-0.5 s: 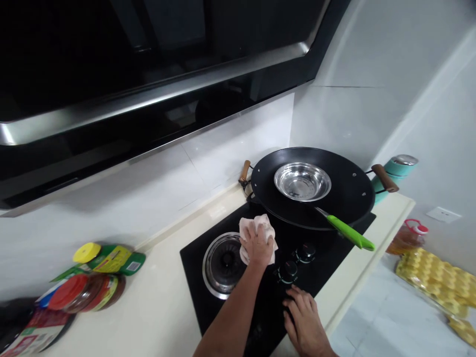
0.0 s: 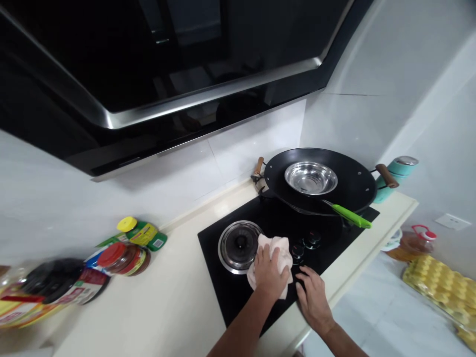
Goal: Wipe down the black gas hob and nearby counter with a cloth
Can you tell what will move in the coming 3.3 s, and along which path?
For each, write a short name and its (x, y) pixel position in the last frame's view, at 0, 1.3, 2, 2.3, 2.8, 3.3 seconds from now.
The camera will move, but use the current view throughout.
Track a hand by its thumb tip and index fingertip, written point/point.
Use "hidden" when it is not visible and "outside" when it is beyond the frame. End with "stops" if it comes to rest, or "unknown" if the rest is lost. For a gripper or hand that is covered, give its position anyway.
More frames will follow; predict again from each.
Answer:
pale pink cloth: (271, 264) (230, 291) (218, 240) (229, 225) (265, 225) (269, 269)
left hand: (285, 269)/(277, 249) outside/(159, 348) outside/(158, 356) outside outside/(158, 351) outside/(158, 350)
right hand: (298, 284)/(295, 277) (223, 323)/(218, 290) (212, 254)/(211, 236) (225, 234)/(223, 219) (259, 230)/(255, 220) (261, 282)/(256, 264)

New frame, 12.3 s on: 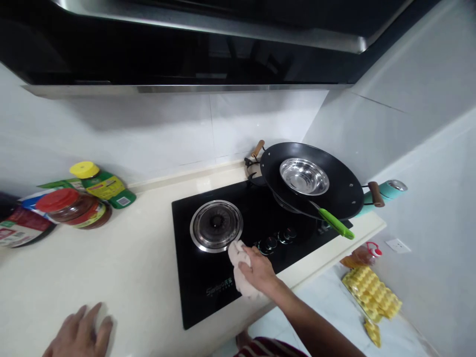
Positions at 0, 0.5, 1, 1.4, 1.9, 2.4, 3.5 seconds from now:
pale pink cloth: (243, 268) (226, 277) (244, 240) (234, 199) (192, 215) (196, 262) (249, 249)
right hand: (241, 263)/(240, 247) (218, 280)/(217, 260) (244, 231)/(247, 224) (226, 193)/(232, 187) (179, 218)/(178, 206) (187, 278)/(184, 260) (255, 233)/(248, 231)

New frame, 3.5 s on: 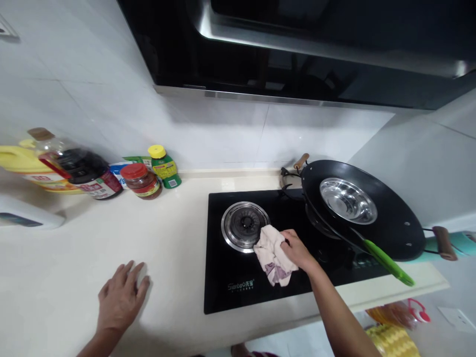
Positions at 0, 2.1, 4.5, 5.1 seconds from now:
pale pink cloth: (274, 255) (266, 255) (334, 286) (201, 323)
right hand: (284, 242)/(276, 237) (254, 259)/(255, 238) (326, 289)/(328, 273) (185, 341)/(187, 309)

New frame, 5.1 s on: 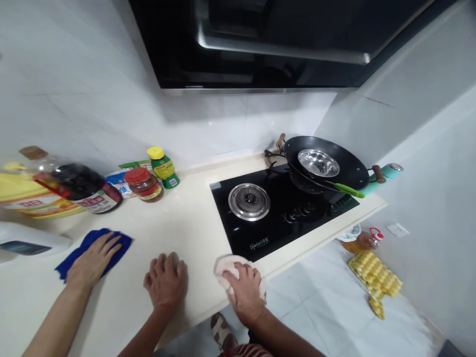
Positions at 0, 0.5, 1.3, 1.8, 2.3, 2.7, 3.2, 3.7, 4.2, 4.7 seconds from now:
pale pink cloth: (237, 278) (261, 256) (239, 261) (244, 249) (251, 233) (266, 247) (230, 263) (225, 276) (255, 233) (252, 234)
left hand: (178, 263)/(172, 255) (177, 265)/(172, 257) (215, 259)/(214, 246) (247, 257)/(245, 236) (262, 225)/(269, 219) (297, 258)/(296, 257) (246, 270)/(244, 246) (234, 301)/(245, 280) (251, 230)/(244, 220) (248, 236)/(246, 216)
right hand: (229, 293)/(222, 273) (278, 233)/(274, 226) (261, 236)/(258, 230) (294, 229)/(291, 224) (302, 226)/(298, 225) (305, 227)/(299, 225) (299, 227)/(297, 226) stops

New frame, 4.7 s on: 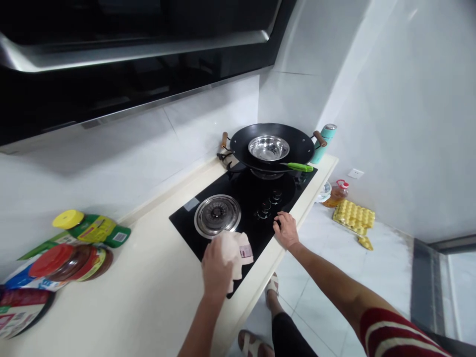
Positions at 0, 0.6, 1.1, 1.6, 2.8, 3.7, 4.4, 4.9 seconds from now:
pale pink cloth: (231, 256) (237, 251) (250, 222) (271, 234) (301, 199) (237, 291) (234, 273) (249, 250)
left hand: (227, 261)/(219, 239) (242, 263)/(236, 243) (260, 224)/(252, 211) (274, 253)/(273, 238) (247, 276)/(243, 260) (250, 307)/(240, 280) (231, 278)/(236, 261) (261, 254)/(253, 238)
right hand: (275, 222)/(273, 220) (276, 221)/(273, 220) (278, 220)/(274, 221) (262, 263)/(253, 241) (291, 201)/(298, 190) (273, 244)/(268, 240) (273, 233)/(276, 224) (274, 235)/(276, 226)

